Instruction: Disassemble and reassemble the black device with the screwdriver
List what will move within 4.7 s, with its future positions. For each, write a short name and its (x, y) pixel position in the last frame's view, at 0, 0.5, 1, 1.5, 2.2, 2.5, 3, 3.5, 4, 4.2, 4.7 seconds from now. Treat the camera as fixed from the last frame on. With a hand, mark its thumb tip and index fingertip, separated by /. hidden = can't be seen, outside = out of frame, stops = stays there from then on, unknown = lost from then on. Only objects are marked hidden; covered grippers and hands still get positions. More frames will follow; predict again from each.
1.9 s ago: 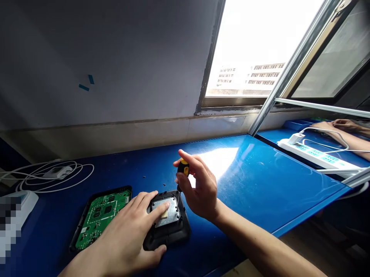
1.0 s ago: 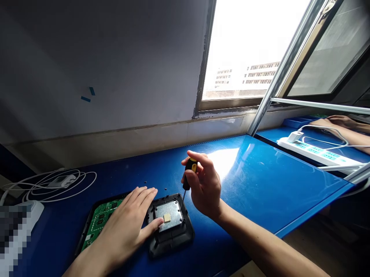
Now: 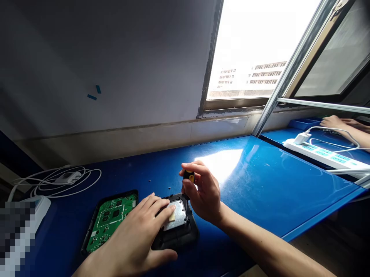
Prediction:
black and yellow screwdriver: (188, 181) (188, 183) (187, 187) (187, 188) (184, 195) (183, 193) (185, 192) (183, 198) (183, 193) stops
right hand: (183, 180)/(181, 167) (183, 182)/(182, 170) (178, 186)/(181, 176) (183, 192)/(178, 180) (186, 184)/(175, 182) (180, 190)/(173, 186) (181, 186)/(175, 184) (184, 186)/(176, 184) (190, 182)/(177, 179) (184, 191)/(175, 186) (182, 190)/(177, 181)

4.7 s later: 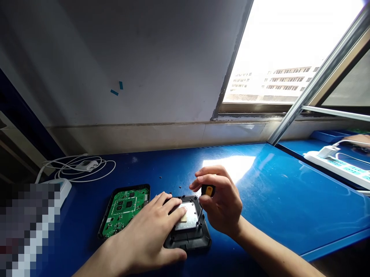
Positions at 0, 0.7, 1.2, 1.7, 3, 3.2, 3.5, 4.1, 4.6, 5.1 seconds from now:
right hand: (202, 191)/(198, 181) (213, 180)/(201, 174) (216, 180)/(201, 175) (215, 180)/(200, 173) (209, 186)/(202, 178) (201, 186)/(201, 179) (203, 184)/(202, 179) stops

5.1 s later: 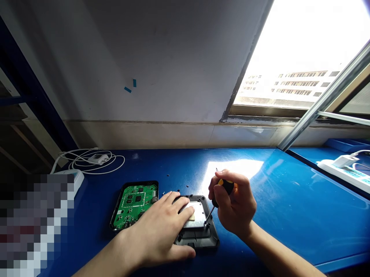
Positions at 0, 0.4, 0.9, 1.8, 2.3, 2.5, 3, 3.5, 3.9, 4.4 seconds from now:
black and yellow screwdriver: (222, 191) (222, 190) (220, 193) (221, 191) (212, 187) (222, 181) (209, 176) (215, 177) (221, 184) (206, 186)
left hand: (195, 260)/(196, 215) (196, 260)/(195, 214) (195, 258)/(195, 213) (195, 259)/(195, 214) (193, 260)/(195, 213) (194, 264)/(195, 216) (193, 227)/(190, 198) (194, 223)/(191, 193) (173, 200)/(183, 197) (167, 202)/(177, 213)
right hand: (215, 183)/(217, 177) (214, 183)/(215, 177) (225, 183)/(216, 175) (218, 184)/(217, 179) (210, 186)/(207, 173) (217, 181)/(224, 165) (208, 177)/(212, 165) (214, 178)/(220, 165) (222, 186)/(230, 166) (206, 186)/(210, 169)

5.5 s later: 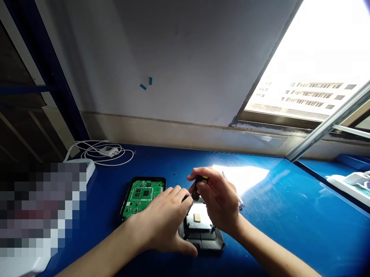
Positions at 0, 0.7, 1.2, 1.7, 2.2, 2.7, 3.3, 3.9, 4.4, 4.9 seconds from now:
black and yellow screwdriver: (199, 186) (200, 189) (200, 191) (198, 195) (200, 200) (200, 196) (197, 200) (199, 196) stops
left hand: (196, 258)/(188, 215) (197, 258)/(197, 210) (196, 259)/(195, 211) (196, 257)/(194, 210) (196, 258)/(197, 211) (198, 259)/(194, 210) stops
right hand: (199, 182)/(194, 173) (207, 186)/(195, 176) (208, 187)/(196, 178) (198, 195)/(188, 184) (199, 200)/(194, 194) (203, 197)/(193, 183) (198, 197)/(198, 194) (205, 190)/(198, 184) stops

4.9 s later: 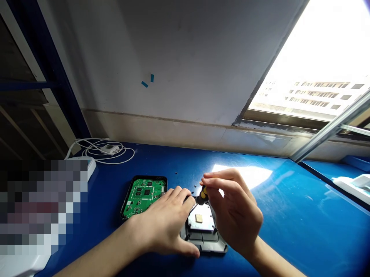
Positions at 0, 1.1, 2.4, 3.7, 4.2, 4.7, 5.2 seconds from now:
black and yellow screwdriver: (203, 196) (207, 189) (204, 194) (208, 191) (206, 195) (208, 198) (207, 195)
left hand: (198, 260)/(196, 213) (200, 261)/(193, 216) (199, 258)/(193, 214) (198, 261)/(190, 219) (197, 259)/(192, 219) (199, 246)/(192, 216) (191, 219)/(189, 218)
right hand: (208, 190)/(204, 184) (218, 185)/(208, 176) (209, 187)/(206, 181) (218, 185)/(209, 179) (212, 188)/(210, 183) (211, 198)/(208, 185) (213, 194)/(208, 181)

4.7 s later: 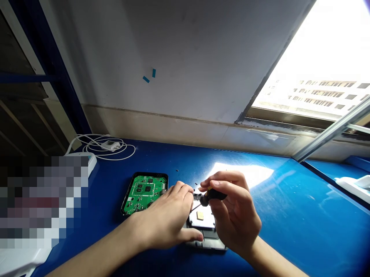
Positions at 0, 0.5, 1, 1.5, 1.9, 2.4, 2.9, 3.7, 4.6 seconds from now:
black and yellow screwdriver: (211, 196) (210, 193) (210, 191) (220, 174) (221, 170) (228, 166) (211, 167) hidden (217, 170)
silver metal plate with yellow pad: (202, 215) (202, 215) (202, 215) (202, 215) (202, 215) (202, 215) (202, 215) (203, 216) (203, 198)
left hand: (200, 243)/(193, 214) (192, 216)/(190, 215) (190, 210)/(191, 211) (185, 201)/(188, 206) (180, 189)/(183, 193) (177, 185)/(184, 190) (192, 220)/(196, 204) (190, 222)/(198, 208) (193, 200)/(202, 185)
right hand: (214, 196)/(212, 183) (216, 192)/(212, 178) (216, 191)/(214, 177) (228, 165)/(226, 156) (229, 162)/(227, 154) (226, 159)/(225, 150) (210, 169)/(206, 163) (210, 187)/(205, 186) (202, 208)/(201, 184)

